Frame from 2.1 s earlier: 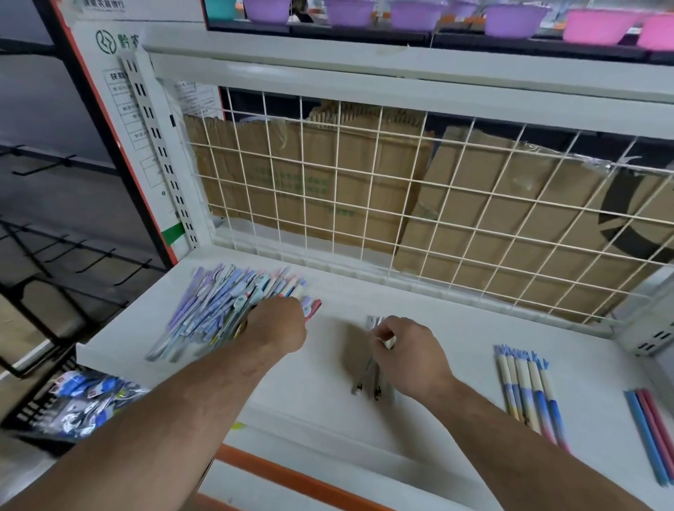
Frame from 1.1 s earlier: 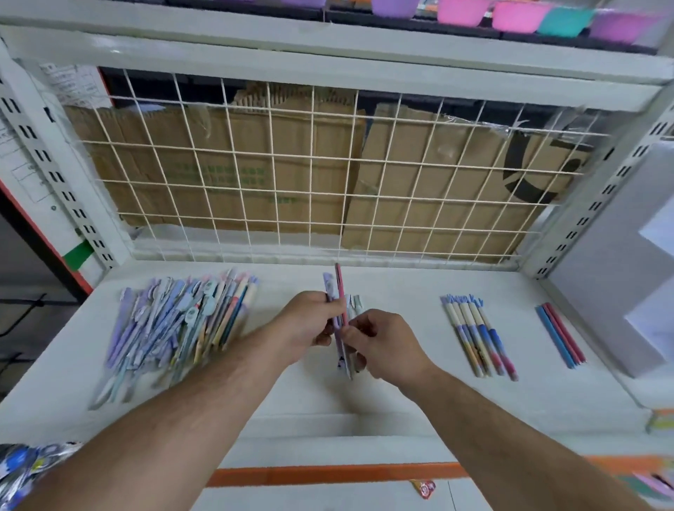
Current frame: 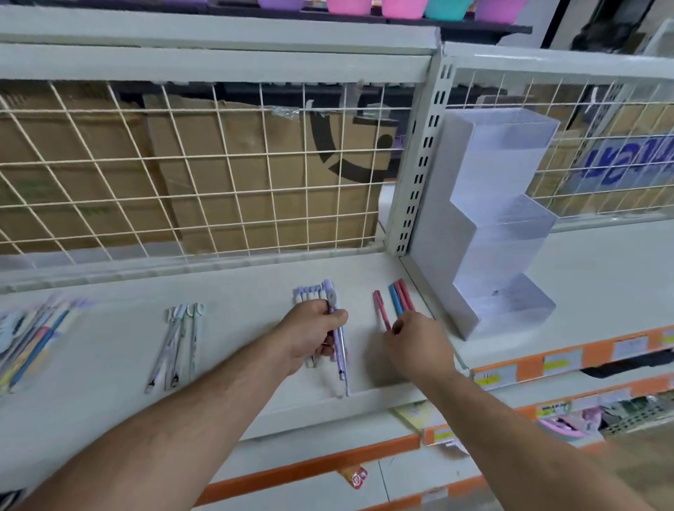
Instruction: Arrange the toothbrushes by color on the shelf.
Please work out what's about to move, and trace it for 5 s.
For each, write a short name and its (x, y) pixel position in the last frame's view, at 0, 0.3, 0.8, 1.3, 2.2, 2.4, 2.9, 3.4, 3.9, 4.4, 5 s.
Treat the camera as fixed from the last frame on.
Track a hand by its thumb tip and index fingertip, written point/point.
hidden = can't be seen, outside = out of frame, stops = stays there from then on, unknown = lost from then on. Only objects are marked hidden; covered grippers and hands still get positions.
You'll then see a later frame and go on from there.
red toothbrush: (382, 314) (392, 299) (392, 311) stops
purple toothbrush: (337, 332) (338, 327) (291, 321) (177, 348) (138, 353) (140, 354) (140, 346) stops
pale gray toothbrush: (343, 348) (343, 343) (308, 325) (200, 345) (169, 327) (170, 343) stops
blue toothbrush: hidden hidden (33, 352) (33, 352) (33, 352) (33, 352) hidden hidden hidden (102, 321) (220, 313)
cream toothbrush with blue cap: hidden hidden hidden hidden hidden hidden hidden hidden hidden (113, 309) (222, 322)
pair of pink and yellow toothbrushes: hidden hidden hidden hidden hidden hidden hidden hidden (72, 380) (83, 339) (198, 327)
left hand: (343, 316)/(342, 325) (344, 314)/(340, 319) (292, 310)/(303, 313) (181, 333)/(178, 337) (132, 349)/(136, 357) (134, 350)/(139, 356) (60, 344)/(49, 333) (68, 336)/(49, 334) (52, 361)/(65, 352) (87, 330)/(92, 343) (214, 320)/(220, 324)
right hand: (397, 331)/(394, 335) (374, 322)/(382, 328) (308, 326)/(307, 336) (191, 341)/(197, 348) (159, 355)/(163, 363) (161, 354)/(162, 361) (127, 350)/(130, 352) (128, 336)/(135, 343) (136, 337)/(137, 345) (146, 343)/(148, 356) (208, 335)/(218, 332)

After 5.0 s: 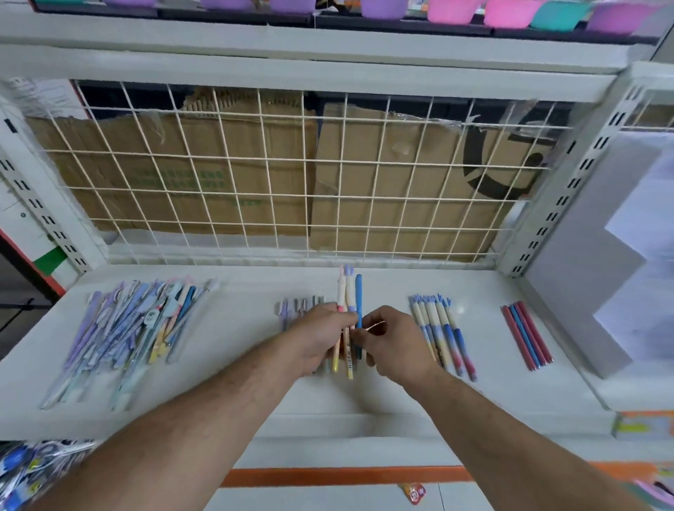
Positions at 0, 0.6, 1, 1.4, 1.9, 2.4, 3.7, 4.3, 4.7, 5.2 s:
blue toothbrush: (359, 311) (493, 328) (512, 324) (514, 339) stops
cream toothbrush with blue cap: (350, 319) (449, 331) (458, 332) (442, 323) (426, 333) stops
pair of pink and yellow toothbrushes: (339, 321) (443, 339) (453, 340) (432, 333) (400, 333) (407, 334) (421, 339) (416, 326) stops
left hand: (354, 317)/(359, 321) (452, 331)/(456, 339) (462, 330)/(467, 339) (446, 324)/(457, 331) (411, 328)/(412, 331) (408, 319)/(404, 327) (420, 335)/(413, 317) (374, 337)/(368, 324) (266, 337)/(263, 323) (176, 336)/(175, 317)
right hand: (353, 330)/(362, 330) (501, 352)/(502, 349) (507, 343)/(511, 349) (445, 341)/(454, 342) (457, 339)/(458, 337) (462, 333)/(461, 335) (464, 347)/(465, 351) (399, 343)/(398, 329) (290, 345)/(295, 330) (218, 339)/(227, 323)

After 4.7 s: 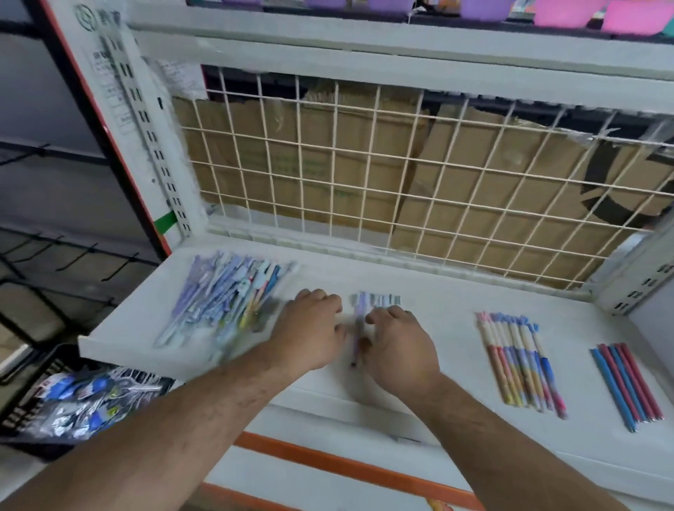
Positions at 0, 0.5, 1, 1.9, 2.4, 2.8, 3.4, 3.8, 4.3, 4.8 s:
blue toothbrush: hidden hidden hidden (317, 288) (334, 294) (394, 318) (592, 368) (599, 372) (600, 358) (590, 372)
pink and yellow toothbrush: hidden hidden hidden (294, 315) (303, 320) (357, 341) (515, 379) (537, 379) (540, 377) (513, 380)
white toothbrush: hidden hidden hidden (321, 273) (321, 283) (386, 299) (526, 334) (548, 334) (549, 333) (532, 332)
pale blue toothbrush: hidden hidden hidden hidden (328, 289) (387, 310) (541, 347) (559, 349) (562, 347) (539, 353)
left hand: (341, 323)/(338, 310) (258, 307)/(258, 290) (278, 311)/(276, 291) (305, 295)/(302, 304) (323, 306)/(326, 309) (380, 329)/(395, 336) (537, 364)/(543, 367) (557, 362)/(562, 366) (559, 359)/(567, 363) (535, 362)/(552, 370)
right hand: (364, 336)/(368, 323) (297, 317)/(305, 304) (305, 316)/(314, 305) (325, 320)/(329, 322) (329, 302)/(318, 315) (390, 324)/(386, 330) (600, 400)/(595, 397) (611, 391)/(620, 395) (607, 373)/(608, 382) (544, 352)/(547, 361)

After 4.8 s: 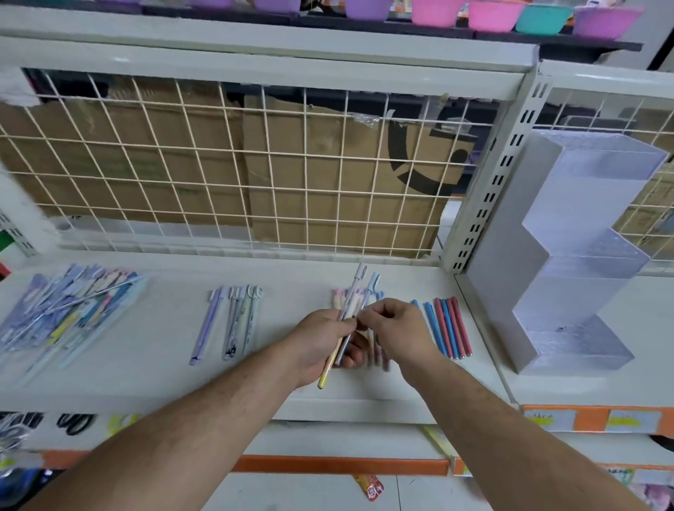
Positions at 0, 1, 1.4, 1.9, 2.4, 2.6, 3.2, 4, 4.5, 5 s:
pink and yellow toothbrush: (335, 345) hidden hidden (165, 313) (203, 316) (239, 315) (325, 303) (313, 321) stops
white toothbrush: (350, 298) (208, 296) hidden hidden hidden hidden hidden hidden hidden hidden
pale blue toothbrush: (357, 316) (218, 305) (216, 285) (223, 306) hidden hidden hidden hidden hidden hidden
left hand: (354, 325)/(366, 329) (203, 307)/(207, 320) (194, 310)/(217, 284) (171, 308)/(192, 306) (208, 310)/(210, 304) (248, 312)/(247, 304) (290, 318)/(294, 315) (239, 318)/(242, 317) (121, 310)/(119, 293) (117, 309)/(108, 296)
right hand: (363, 314)/(363, 322) (217, 305)/(226, 310) (207, 286)/(215, 298) (227, 310)/(228, 313) (221, 309)/(221, 316) (232, 319)/(246, 320) (334, 318)/(339, 321) (268, 321)/(274, 311) (157, 318)/(166, 304) (153, 318)/(162, 308)

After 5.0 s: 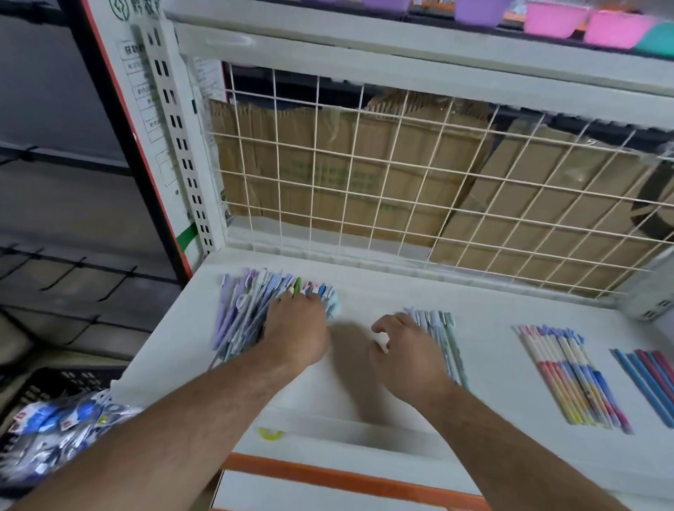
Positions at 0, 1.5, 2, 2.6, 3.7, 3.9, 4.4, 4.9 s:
blue toothbrush: (640, 387) (640, 387) (640, 387) (640, 387) (640, 387) (640, 387) (640, 387) (636, 371)
blue toothbrush: hidden (357, 286) (393, 301) (534, 346) (648, 390) (648, 390) (648, 390) (646, 376)
pink and yellow toothbrush: hidden (365, 329) (403, 349) (542, 392) (651, 395) (644, 391) (635, 387) (643, 390)
bunch of light blue toothbrushes: hidden (351, 313) (387, 325) (525, 373) (626, 381) (621, 378) (613, 374) (620, 377)
left hand: (321, 323)/(308, 307) (359, 299)/(364, 309) (395, 319)/(399, 319) (544, 373)/(554, 376) (641, 377)/(651, 393) (631, 372)/(644, 388) (624, 365)/(634, 378) (632, 370)/(648, 386)
right hand: (371, 341)/(371, 330) (355, 385)/(368, 341) (405, 328)/(406, 359) (557, 369)/(546, 369) outside/(673, 397) (671, 385)/outside outside (646, 385)/(662, 388)

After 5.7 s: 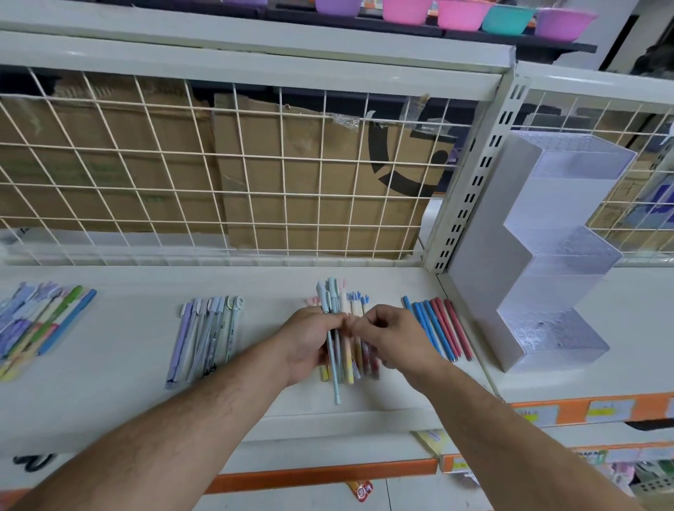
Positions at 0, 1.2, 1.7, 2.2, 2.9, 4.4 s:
pink and yellow toothbrush: (347, 335) (305, 317) (294, 325) stops
bunch of light blue toothbrushes: (332, 333) (275, 345) (286, 338) (237, 336) (178, 338) (171, 312)
left hand: (347, 322)/(354, 324) (287, 327)/(289, 329) (298, 325)/(307, 324) (245, 327)/(248, 323) (183, 327)/(180, 328) (64, 331)/(42, 327)
right hand: (347, 316)/(363, 334) (311, 330)/(319, 342) (294, 345)/(304, 347) (249, 343)/(255, 352) (207, 345)/(206, 351) (148, 345)/(154, 343)

